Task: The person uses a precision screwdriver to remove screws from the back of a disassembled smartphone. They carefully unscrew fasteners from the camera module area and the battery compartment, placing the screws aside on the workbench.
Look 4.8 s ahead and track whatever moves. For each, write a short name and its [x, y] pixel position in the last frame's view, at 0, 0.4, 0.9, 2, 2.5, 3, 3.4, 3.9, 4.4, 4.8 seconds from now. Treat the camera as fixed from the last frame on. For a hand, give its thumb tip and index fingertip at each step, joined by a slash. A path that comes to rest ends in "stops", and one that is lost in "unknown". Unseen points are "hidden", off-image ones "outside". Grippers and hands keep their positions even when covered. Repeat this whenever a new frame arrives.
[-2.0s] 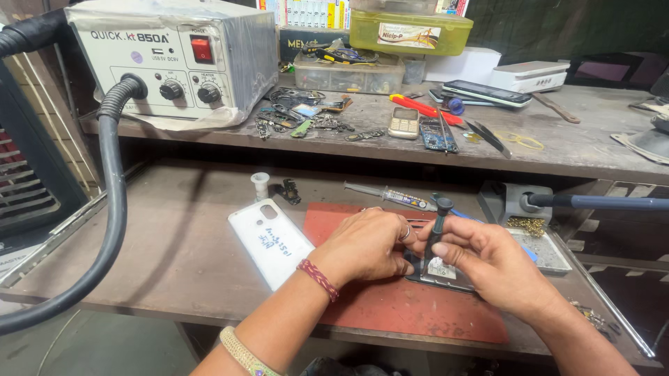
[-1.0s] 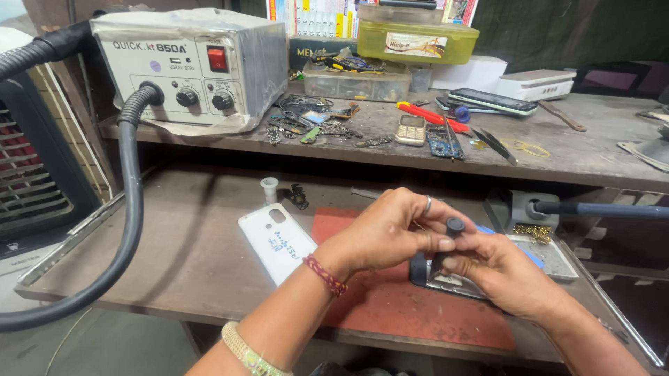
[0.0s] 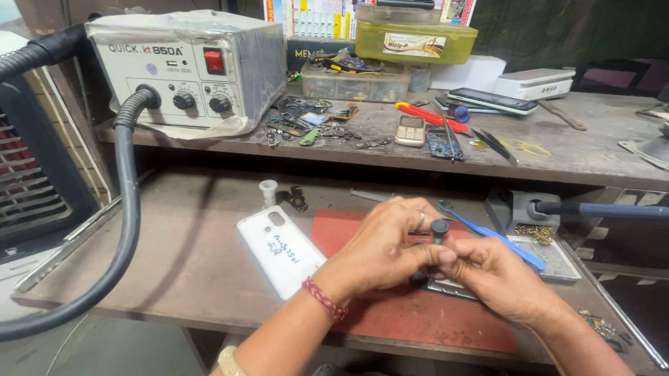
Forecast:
black and teal precision screwdriver: [436, 251] [440, 250] [453, 251] [432, 255] [447, 249] [444, 245] [440, 250] [445, 247] [440, 254] [450, 251]
left hand: [449, 259]/[439, 245] [460, 267]/[429, 243] [453, 251]/[466, 225] [445, 261]/[427, 238] [445, 241]/[454, 230] [457, 245]/[429, 232] [448, 240]/[464, 228] [463, 244]/[435, 225] [447, 248]/[444, 227] [464, 253]/[463, 208]
right hand: [436, 257]/[427, 268] [437, 273]/[456, 268] [449, 272]/[442, 274] [434, 271]/[438, 263] [443, 272]/[440, 260] [431, 270]/[430, 261] [438, 270]/[421, 236] [435, 272]/[431, 262] [444, 270]/[427, 243] [444, 270]/[446, 268]

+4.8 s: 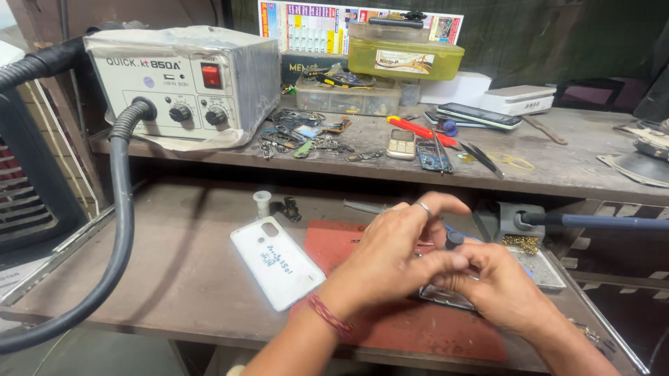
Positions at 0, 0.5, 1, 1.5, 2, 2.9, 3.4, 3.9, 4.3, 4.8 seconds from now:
black and teal precision screwdriver: [444, 262] [432, 261] [439, 266] [444, 267] [456, 244] [438, 239] [439, 242] [434, 242] [424, 249] [436, 239]
left hand: [458, 264]/[456, 221] [441, 258]/[426, 235] [452, 258]/[471, 237] [465, 265]/[446, 230] [421, 289]/[425, 283] [383, 269]/[387, 272] [379, 265]/[383, 268] [389, 268]/[392, 263] [388, 269]/[394, 261] [413, 297]/[417, 252]
right hand: [439, 281]/[441, 279] [435, 286]/[425, 269] [434, 284]/[432, 268] [433, 278]/[430, 265] [448, 261]/[443, 252] [432, 253]/[434, 242] [433, 257]/[431, 243] [432, 260]/[424, 245] [421, 264]/[412, 251] [435, 257]/[424, 242]

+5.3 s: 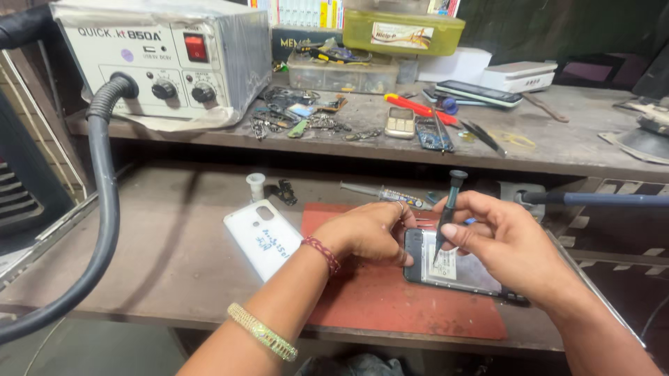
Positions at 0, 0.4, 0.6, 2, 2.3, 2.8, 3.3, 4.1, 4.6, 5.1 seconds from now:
black and teal precision screwdriver: [446, 214] [451, 214] [450, 215] [414, 230] [413, 230] [420, 229] [429, 223] [417, 232] [419, 233] [415, 237]
left hand: [404, 265]/[404, 231] [403, 247]/[417, 231] [406, 248]/[415, 228] [396, 257]/[396, 237] [398, 245]/[402, 229] [409, 266]/[397, 240] [410, 270]/[409, 234] [407, 272]/[394, 241] [406, 272]/[406, 240] [406, 272]/[403, 235]
right hand: [445, 231]/[435, 217] [447, 229]/[436, 215] [445, 228]/[435, 216] [414, 246]/[401, 232] [412, 249]/[401, 240] [418, 244]/[405, 229] [427, 241]/[416, 225] [417, 252]/[403, 236] [419, 252]/[404, 237] [416, 256]/[401, 242]

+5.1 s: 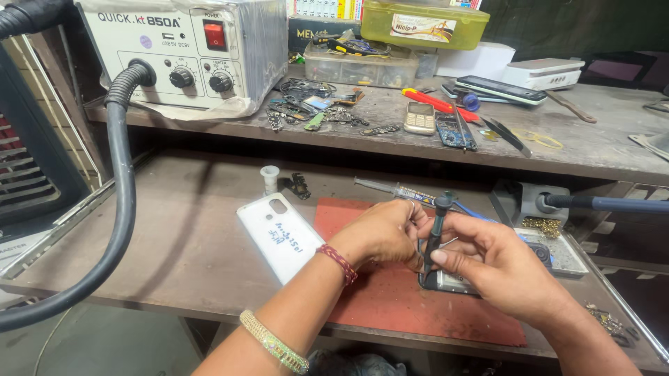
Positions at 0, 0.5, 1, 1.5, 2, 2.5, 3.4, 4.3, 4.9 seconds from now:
black and teal precision screwdriver: [434, 238] [435, 240] [435, 241] [444, 243] [449, 248] [439, 243] [435, 241] stops
left hand: [421, 273]/[420, 235] [421, 275]/[421, 243] [448, 221]/[473, 212] [465, 239]/[450, 210] [450, 250]/[452, 229] [461, 259]/[427, 239] [453, 252]/[422, 231] [451, 256]/[432, 231] [444, 244]/[440, 215]
right hand: [434, 257]/[418, 242] [436, 260]/[420, 246] [436, 261]/[421, 243] [429, 267]/[423, 255] [437, 267]/[438, 259] [433, 267]/[435, 268] [431, 267]/[437, 268] [434, 269]/[443, 271] [433, 266]/[419, 249]

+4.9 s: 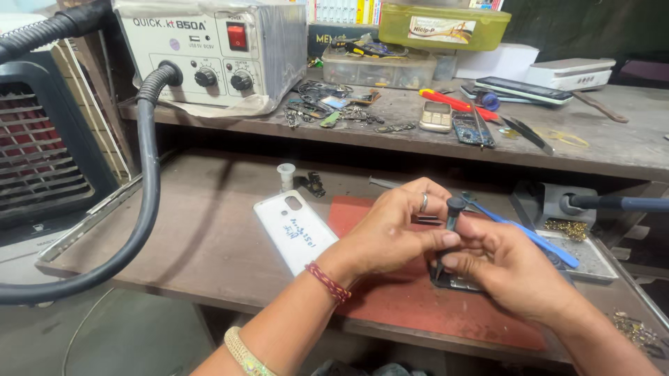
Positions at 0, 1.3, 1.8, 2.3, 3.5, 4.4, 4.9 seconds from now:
left hand: [458, 239]/[454, 211] [468, 242]/[436, 221] [465, 243]/[436, 220] [451, 235]/[468, 216] [461, 237]/[425, 215] [463, 236]/[447, 212] [472, 234]/[461, 210]
right hand: [447, 263]/[433, 245] [439, 260]/[445, 256] [449, 264]/[449, 258] [452, 255]/[437, 233] [445, 262]/[431, 242] [450, 266]/[435, 248] [442, 258]/[429, 247]

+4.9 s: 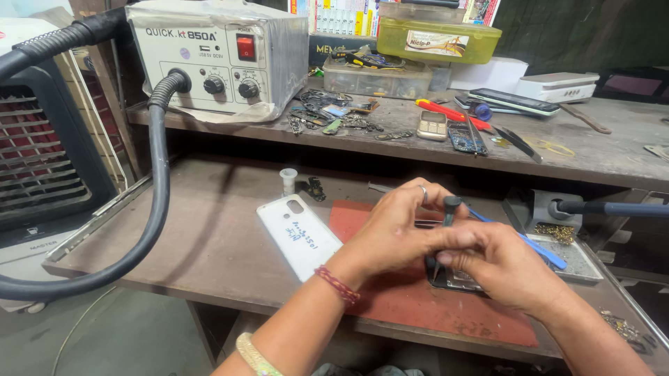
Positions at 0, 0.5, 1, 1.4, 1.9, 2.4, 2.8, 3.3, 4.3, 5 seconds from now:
black and teal precision screwdriver: [444, 233] [439, 234] [449, 236] [442, 235] [446, 236] [459, 228] [463, 228] [462, 227] [439, 235] [425, 233]
left hand: [469, 237]/[458, 214] [457, 231]/[431, 210] [455, 235]/[461, 217] [468, 248]/[427, 216] [452, 235]/[447, 219] [443, 230]/[433, 220] [431, 281]/[438, 273] [422, 261]/[422, 263] [427, 229]/[438, 219] [398, 227]/[416, 222]
right hand: [440, 260]/[426, 250] [442, 265]/[428, 252] [450, 259]/[433, 243] [441, 264]/[437, 258] [446, 261]/[431, 246] [449, 250]/[444, 233] [452, 247]/[448, 233] [451, 245]/[447, 232] [455, 239]/[453, 240] [470, 259]/[468, 248]

